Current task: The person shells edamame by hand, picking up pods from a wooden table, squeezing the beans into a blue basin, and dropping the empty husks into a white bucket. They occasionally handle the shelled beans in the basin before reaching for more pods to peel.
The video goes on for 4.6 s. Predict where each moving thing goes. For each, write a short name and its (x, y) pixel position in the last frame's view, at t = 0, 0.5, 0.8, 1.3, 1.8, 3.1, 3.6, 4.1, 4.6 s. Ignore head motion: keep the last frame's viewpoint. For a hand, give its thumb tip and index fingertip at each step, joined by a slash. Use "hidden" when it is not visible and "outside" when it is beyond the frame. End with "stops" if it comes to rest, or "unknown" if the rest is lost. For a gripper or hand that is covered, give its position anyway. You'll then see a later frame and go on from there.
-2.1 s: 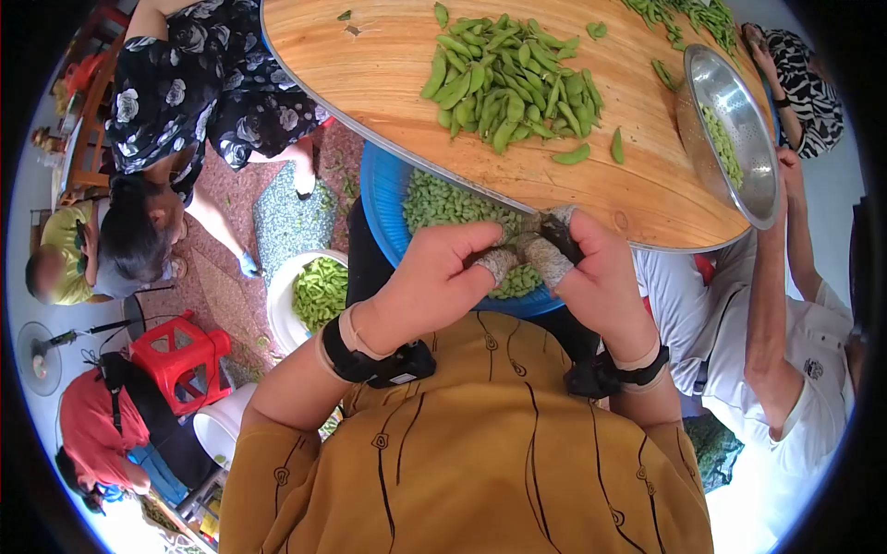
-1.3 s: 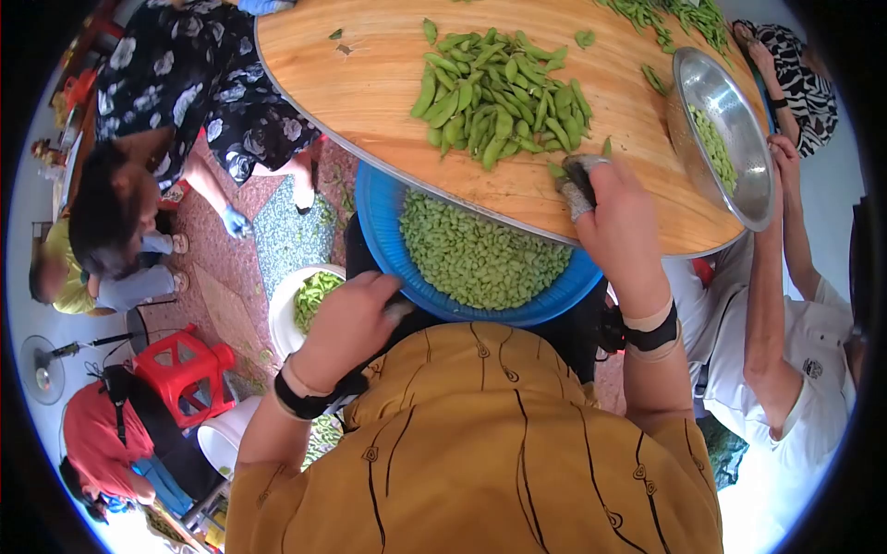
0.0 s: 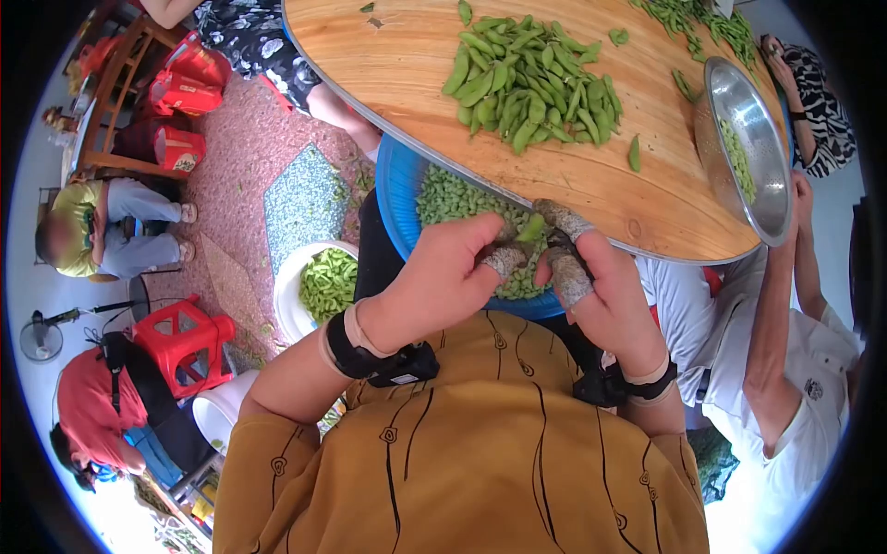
small black knife: (565, 247) (554, 255) (541, 247) (546, 259) (537, 261) (606, 291) (578, 250) (554, 249) (557, 247)
curved green edamame pod: (531, 229) (532, 253) (518, 240) (517, 254) (505, 264) hidden hidden hidden hidden
short green edamame pod: (633, 152) (633, 152) (633, 152) (633, 152) (633, 152) hidden (527, 218) (526, 221) (528, 235)
left hand: (494, 261)/(513, 245) (515, 282)/(514, 287) (489, 262)/(493, 237) (496, 272)/(504, 278) (469, 271)/(478, 275) (553, 294)/(557, 276) (501, 239)/(520, 235) (496, 243)/(522, 232) (494, 244)/(519, 235)
right hand: (569, 277)/(548, 229) (560, 270)/(533, 256) (542, 270)/(522, 255) (535, 267)/(530, 246) (531, 273)/(538, 254) (584, 297)/(585, 265) (568, 274)/(560, 231) (561, 284)/(535, 259) (565, 276)/(534, 241)

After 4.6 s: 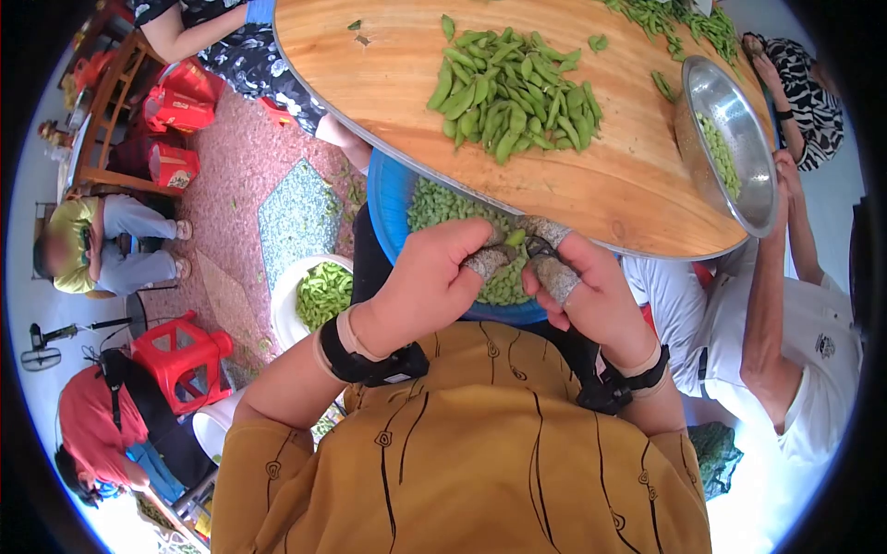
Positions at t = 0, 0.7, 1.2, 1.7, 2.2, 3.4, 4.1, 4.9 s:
small black knife: (542, 249) (538, 266) (556, 289) (567, 152) (580, 217) (525, 257) (520, 250) (593, 145)
short green edamame pod: (514, 240) (498, 240) (461, 175) hidden hidden hidden hidden hidden
green edamame pod: hidden hidden hidden (557, 141) (533, 172) (496, 244) (498, 274) hidden
left hand: (481, 249)/(505, 240) (484, 256)/(483, 265) (456, 198)/(449, 200) (351, 244)/(338, 234) (527, 206)/(550, 205) (479, 264)/(477, 252) (477, 282)/(494, 283) (328, 270)/(333, 240)
right hand: (550, 277)/(520, 245) (542, 288)/(537, 258) (550, 305)/(546, 277) (555, 165)/(563, 130) (553, 222)/(566, 173) (529, 277)/(505, 262) (520, 269)/(531, 252) (561, 141)/(574, 129)

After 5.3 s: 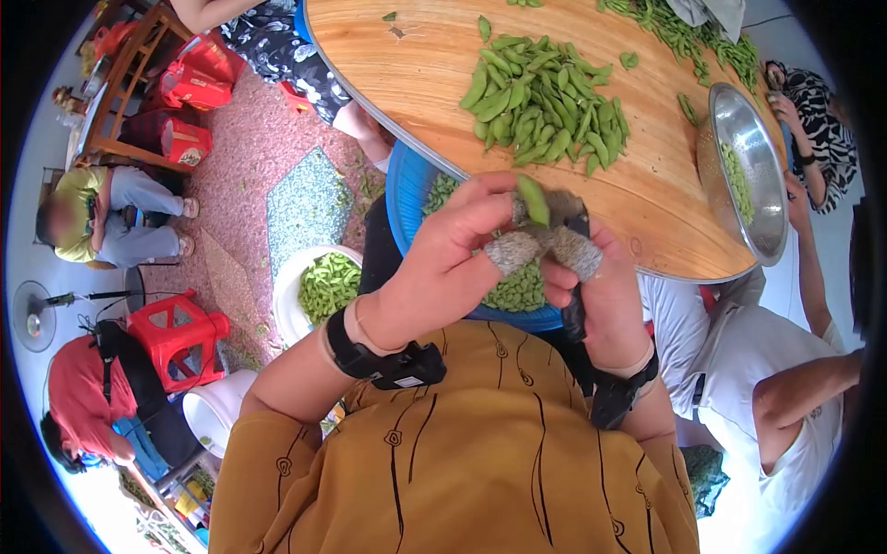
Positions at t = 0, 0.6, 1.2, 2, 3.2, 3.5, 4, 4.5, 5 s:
small black knife: (578, 235) (560, 248) (555, 253) (553, 263) (538, 264) (533, 269) (533, 265) (558, 271) (608, 150)
plump green edamame pod: (532, 199) (531, 233) (525, 240) (528, 257) (492, 265) (505, 275) (484, 266) (516, 282) hidden
left hand: (522, 240)/(542, 198) (492, 259)/(518, 239) (508, 267)/(518, 261) (495, 278)/(502, 270) (464, 283)/(482, 288) (479, 295)/(495, 297) (467, 267)/(467, 271) (509, 299)/(510, 310) (370, 292)/(354, 279)
right hand: (561, 225)/(546, 226) (554, 275)/(536, 242) (552, 278)/(533, 254) (551, 276)/(533, 261) (535, 286)/(538, 256) (523, 286)/(531, 257) (537, 281)/(545, 264) (531, 290)/(532, 281) (607, 159)/(613, 138)

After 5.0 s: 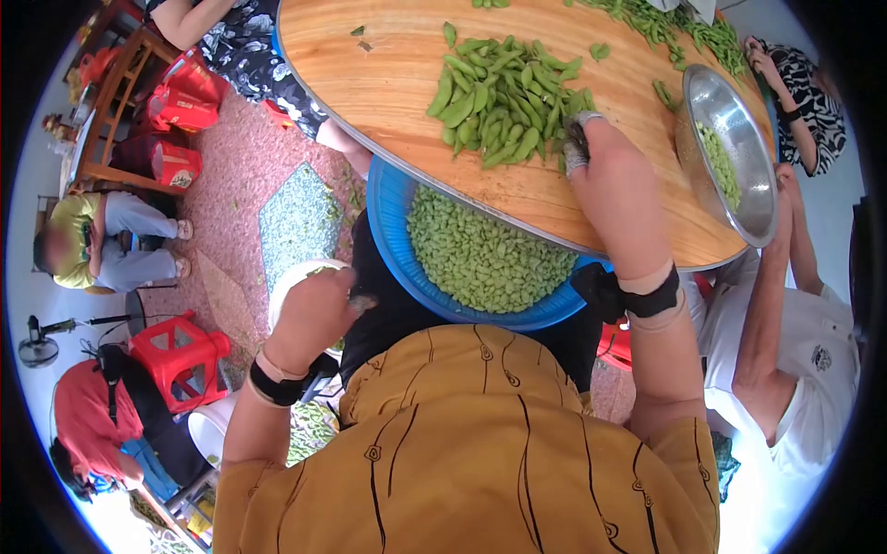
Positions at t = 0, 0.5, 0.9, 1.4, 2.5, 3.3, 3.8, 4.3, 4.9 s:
small black knife: (579, 143) (587, 228) (558, 257) (534, 261) (521, 267) (519, 276) (518, 286) (597, 179) (566, 231)
green edamame pod: (568, 145) (541, 222) (521, 235) (506, 256) (490, 267) (493, 281) (490, 309) hidden hidden
green edamame pod: hidden (564, 160) (564, 160) (564, 160) (564, 160) (564, 160) (564, 160) (564, 160) (519, 253)
left hand: (358, 300)/(342, 289) (539, 252)/(551, 263) (509, 255)/(523, 260) (487, 265)/(501, 270) (468, 288)/(488, 287) (476, 288)/(487, 290) (470, 318)/(484, 324) (330, 306)/(314, 299) (509, 238)/(532, 263)
right hand: (579, 152)/(584, 130) (555, 239)/(548, 216) (553, 280)/(535, 238) (540, 288)/(509, 266) (510, 277)/(506, 252) (513, 284)/(514, 272) (500, 302)/(512, 288) (579, 187)/(594, 173) (529, 253)/(536, 225)

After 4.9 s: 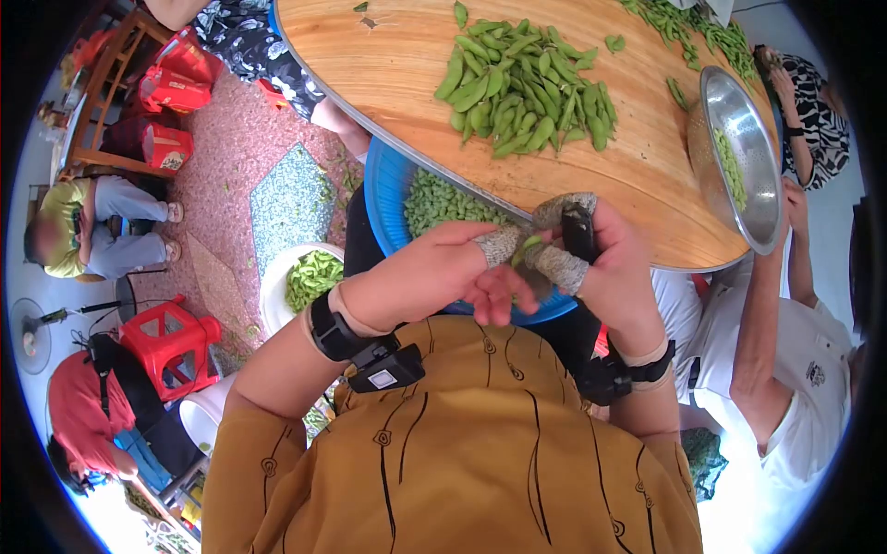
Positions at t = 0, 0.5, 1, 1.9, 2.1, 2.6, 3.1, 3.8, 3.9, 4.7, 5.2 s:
small black knife: (578, 233) (552, 253) (543, 266) (521, 270) (527, 263) (612, 155) (636, 180) (590, 228) (582, 228) (536, 255) (538, 256)
green edamame pod: (525, 251) (508, 228) (511, 250) (498, 277) (421, 279) hidden hidden hidden hidden hidden hidden
small green edamame pod: hidden hidden hidden hidden hidden hidden hidden (550, 242) (537, 234) (513, 244) (507, 259)
left hand: (518, 237)/(540, 264) (482, 254)/(502, 249) (492, 267)/(506, 277) (492, 273)/(490, 289) (421, 288)/(405, 295) (418, 276)/(419, 261) (486, 250)/(497, 234) (533, 265)/(546, 256) (522, 261)/(537, 251) (483, 259)/(493, 259) (485, 258)/(494, 268)
right hand: (538, 253)/(546, 224) (549, 277)/(530, 241) (527, 275)/(514, 233) (514, 291)/(522, 271) (521, 279)/(528, 259) (591, 164)/(606, 146) (616, 181)/(633, 161) (564, 250)/(564, 224) (563, 255)/(554, 229) (528, 282)/(506, 247) (519, 281)/(518, 268)

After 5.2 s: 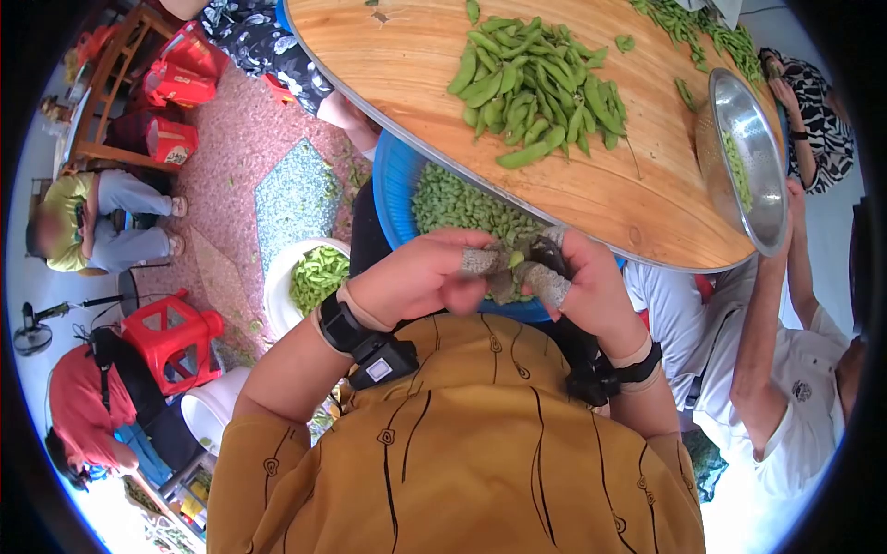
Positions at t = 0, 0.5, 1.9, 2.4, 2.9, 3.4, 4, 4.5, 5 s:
small black knife: (547, 255) (527, 260) (564, 255) (543, 271) (524, 249) (526, 250) (523, 251) (535, 260) (573, 254)
green edamame pod: hidden hidden (531, 230) (518, 267) (500, 243) (507, 239) (500, 253) (502, 273) (367, 289)
left hand: (494, 257)/(502, 267) (442, 276)/(444, 285) (502, 263)/(530, 250) (497, 281)/(499, 295) (465, 260)/(478, 245) (472, 265)/(478, 247) (473, 273)/(485, 273) (478, 281)/(485, 280) (352, 296)/(348, 288)
right hand: (528, 280)/(527, 267) (532, 278)/(531, 252) (560, 286)/(546, 252) (548, 286)/(519, 269) (521, 267)/(504, 260) (523, 265)/(509, 263) (512, 268)/(517, 243) (521, 276)/(526, 267) (548, 259)/(548, 237)

